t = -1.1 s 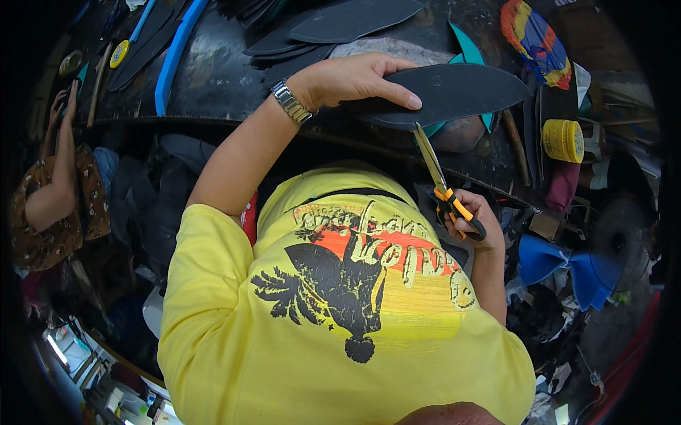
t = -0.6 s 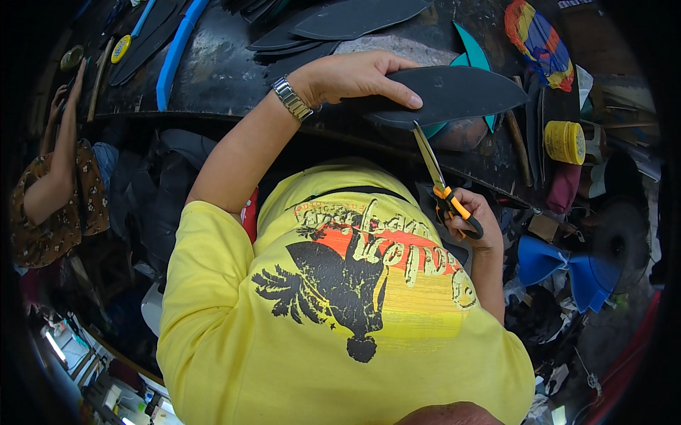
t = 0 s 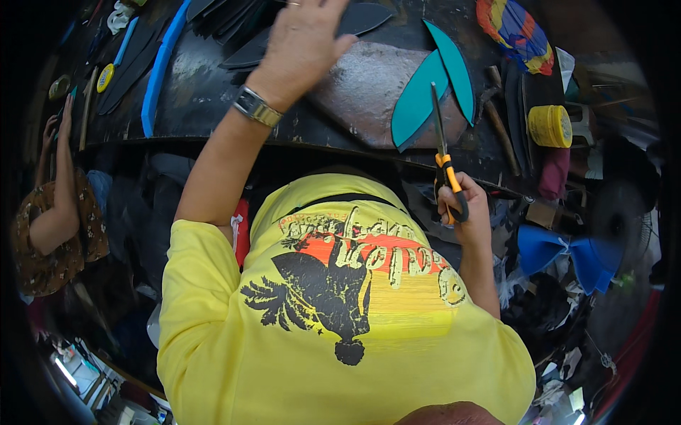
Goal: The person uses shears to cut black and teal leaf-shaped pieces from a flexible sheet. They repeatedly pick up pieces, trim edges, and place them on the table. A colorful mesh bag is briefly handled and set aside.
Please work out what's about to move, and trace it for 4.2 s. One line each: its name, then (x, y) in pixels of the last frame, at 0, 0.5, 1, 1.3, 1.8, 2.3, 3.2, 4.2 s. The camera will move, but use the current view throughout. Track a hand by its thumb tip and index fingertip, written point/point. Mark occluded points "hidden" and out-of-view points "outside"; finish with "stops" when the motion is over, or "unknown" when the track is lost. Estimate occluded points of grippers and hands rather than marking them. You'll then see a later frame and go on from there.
orange and black shears: (444, 160) (454, 164) (450, 174) (433, 178) (425, 196) (422, 195) (422, 196) (421, 183)
black and teal leaf-shaped piece: (366, 61) (330, 38) stops
black and teal leaf-shaped piece: (453, 69) (458, 76) (464, 47) (420, 92) (390, 97) (400, 94) (399, 97) (387, 90)
left hand: (353, 29)/outside (444, 92)/(465, 67) (463, 42)/(468, 23) (425, 104)/(427, 70) (393, 113)/(398, 89) (377, 116)/(384, 98) (378, 116)/(384, 102) (372, 106)/(372, 83)
right hand: (438, 188)/(443, 189) (453, 187)/(449, 191) (451, 199)/(441, 190) (443, 205)/(421, 182) (439, 221)/(424, 207) (431, 225)/(431, 211) (431, 224)/(432, 210) (423, 214)/(436, 207)

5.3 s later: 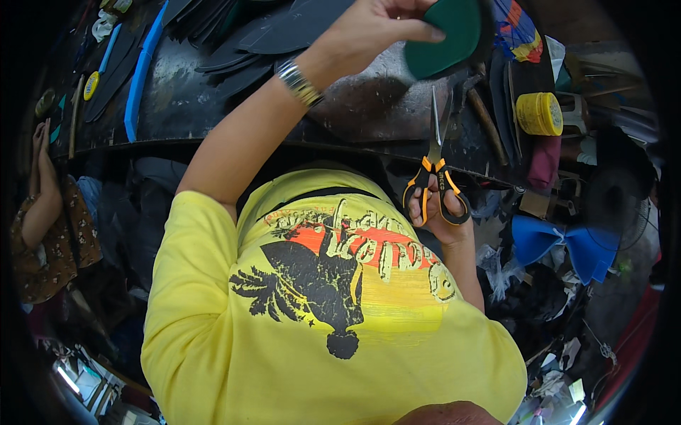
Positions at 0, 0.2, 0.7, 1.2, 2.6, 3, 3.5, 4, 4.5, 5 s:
orange and black shears: (433, 164) (423, 162) (409, 160) (401, 182) (401, 188) (396, 165) (447, 127) (441, 97) stops
black and teal leaf-shaped piece: (445, 35) (395, 88) (380, 78) (378, 79) (384, 84) (368, 46) (300, 8) stops
stack of dark leaf-shaped pieces: (503, 106) (503, 106) (503, 106) (503, 106) (503, 106) (503, 106) (503, 106) (503, 106) (499, 83) (497, 60)
left hand: (430, 38)/(446, 14) (371, 87)/(384, 92) (370, 112)/(372, 67) (359, 103)/(364, 76) (352, 109)/(362, 78) (342, 59)/(346, 40) (390, 80)/(408, 46) (413, 134)/(426, 93) (409, 130)/(424, 97) (395, 85)/(400, 61)
right hand: (455, 194)/(424, 181) (448, 187)/(417, 181) (413, 189)/(407, 180) (415, 212)/(407, 198) (410, 216)/(412, 204) (399, 199)/(408, 192) (453, 160)/(460, 156) (485, 114)/(497, 105) (495, 103)/(509, 83) (500, 96)/(510, 69)

